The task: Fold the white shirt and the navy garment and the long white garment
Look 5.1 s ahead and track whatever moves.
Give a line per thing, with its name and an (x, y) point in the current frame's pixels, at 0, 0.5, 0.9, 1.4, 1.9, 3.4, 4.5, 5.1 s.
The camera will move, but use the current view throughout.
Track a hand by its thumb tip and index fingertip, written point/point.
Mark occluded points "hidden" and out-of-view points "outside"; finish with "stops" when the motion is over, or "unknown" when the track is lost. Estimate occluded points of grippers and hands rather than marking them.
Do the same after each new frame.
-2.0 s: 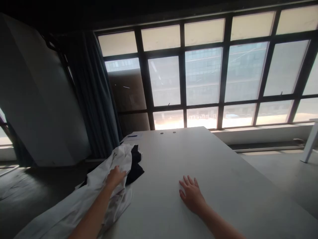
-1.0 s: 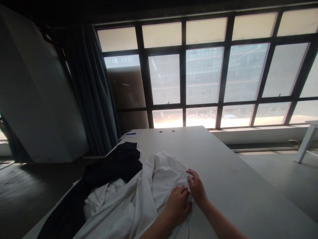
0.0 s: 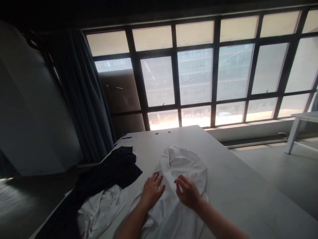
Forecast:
white shirt: (174, 189) (170, 185) (182, 183) (178, 186) (174, 184) (182, 185) (180, 183) (177, 180)
left hand: (163, 186)/(162, 176) (161, 182)/(156, 177) (166, 192)/(168, 192) (153, 183)/(155, 183) (139, 186)/(141, 175) (174, 202)/(174, 185) (155, 182)/(155, 175) (186, 208)/(191, 196)
right hand: (179, 186)/(176, 184) (187, 180)/(183, 179) (199, 167)/(197, 166) (192, 168)/(189, 167) outside (187, 167)/(187, 168) (197, 190)/(196, 193) (212, 178)/(219, 170)

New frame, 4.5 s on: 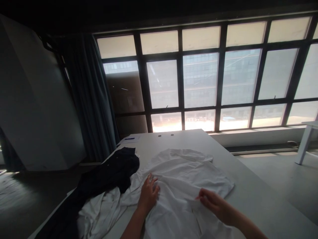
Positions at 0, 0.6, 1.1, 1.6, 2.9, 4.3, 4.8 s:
white shirt: (183, 189) (180, 186) (180, 186) (181, 185) (184, 192) (189, 187) (188, 182)
left hand: (157, 186)/(158, 179) (189, 217)/(194, 204) (187, 211)/(185, 212) (184, 208)/(186, 202) (182, 208)/(179, 202) (172, 197)/(172, 186) (171, 196)/(167, 183)
right hand: (202, 199)/(201, 202) (217, 185)/(224, 178) (225, 178)/(224, 173) (224, 187)/(223, 186) (222, 177)/(222, 184) (210, 196)/(209, 185) (215, 175)/(210, 170)

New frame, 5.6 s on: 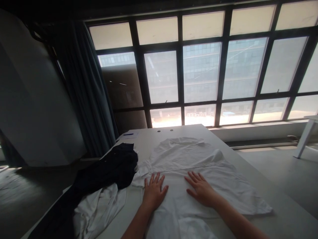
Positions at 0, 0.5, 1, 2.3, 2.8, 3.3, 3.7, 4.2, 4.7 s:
white shirt: (189, 174) (191, 174) (190, 172) (189, 168) (189, 169) (190, 169) (189, 169) (185, 164) (178, 165)
left hand: (167, 186)/(164, 175) (163, 185)/(161, 174) (171, 204)/(171, 185) (174, 209)/(175, 194) (168, 201)/(173, 193) (170, 198)/(172, 194) (180, 217)/(174, 195) (175, 203)/(173, 188) (163, 188)/(162, 185)
right hand: (188, 190)/(185, 177) (231, 176)/(231, 169) (200, 193)/(199, 179) (185, 199)/(183, 195) (180, 225)/(172, 201) (187, 236)/(192, 231) (192, 192)/(191, 184) (200, 178)/(195, 174) (220, 165)/(219, 163)

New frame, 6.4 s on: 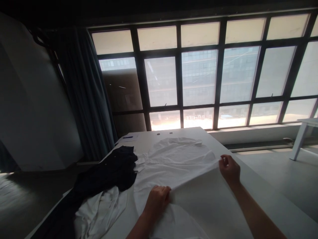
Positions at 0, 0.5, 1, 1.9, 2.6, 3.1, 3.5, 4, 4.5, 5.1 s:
white shirt: (176, 171) (184, 174) (184, 174) (184, 184) (185, 184) (186, 193) (186, 193) (184, 193) (181, 192) (184, 190)
left hand: (166, 194)/(171, 193) (173, 199)/(179, 198) (169, 204)/(164, 184) (172, 201)/(169, 184) (160, 196)/(157, 183) (150, 208)/(149, 198) (158, 190)/(156, 178) (166, 187)/(165, 176) (161, 176)/(158, 168) (151, 174)/(151, 167)
right hand: (221, 159)/(220, 157) (227, 166)/(228, 164) (191, 181)/(192, 171) (188, 196)/(188, 181) (224, 187)/(224, 176) (230, 182)/(235, 187) (226, 174)/(225, 174) (202, 175)/(200, 172) (197, 174)/(197, 167) (229, 178)/(233, 183)

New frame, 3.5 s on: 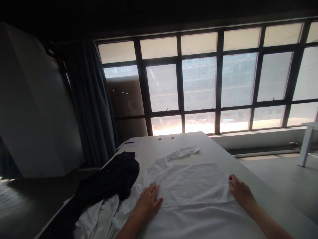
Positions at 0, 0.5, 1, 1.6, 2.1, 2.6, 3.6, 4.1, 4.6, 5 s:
left hand: (161, 199)/(159, 186) (168, 195)/(167, 184) (164, 184)/(160, 175) (153, 181)/(153, 174) (161, 188)/(158, 178) unknown
right hand: (231, 182)/(230, 181) (206, 182)/(203, 179) (200, 182)/(201, 174) (234, 186)/(239, 192) (243, 188)/(247, 194) (196, 164)/(196, 166) (214, 169)/(213, 164) (176, 193)/(174, 182) (213, 182)/(213, 173) (231, 190)/(229, 183)

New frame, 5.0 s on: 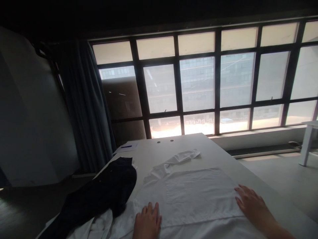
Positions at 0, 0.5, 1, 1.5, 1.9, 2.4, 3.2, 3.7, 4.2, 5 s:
white shirt: (191, 210) (187, 207) (186, 183) (188, 182) stops
right hand: (237, 199)/(234, 191) (222, 224)/(217, 206) (210, 177)/(208, 173) (200, 185)/(199, 178) (190, 201)/(189, 187) (237, 189)/(237, 183) outside (203, 220)/(201, 221) outside (193, 233)/(190, 222)

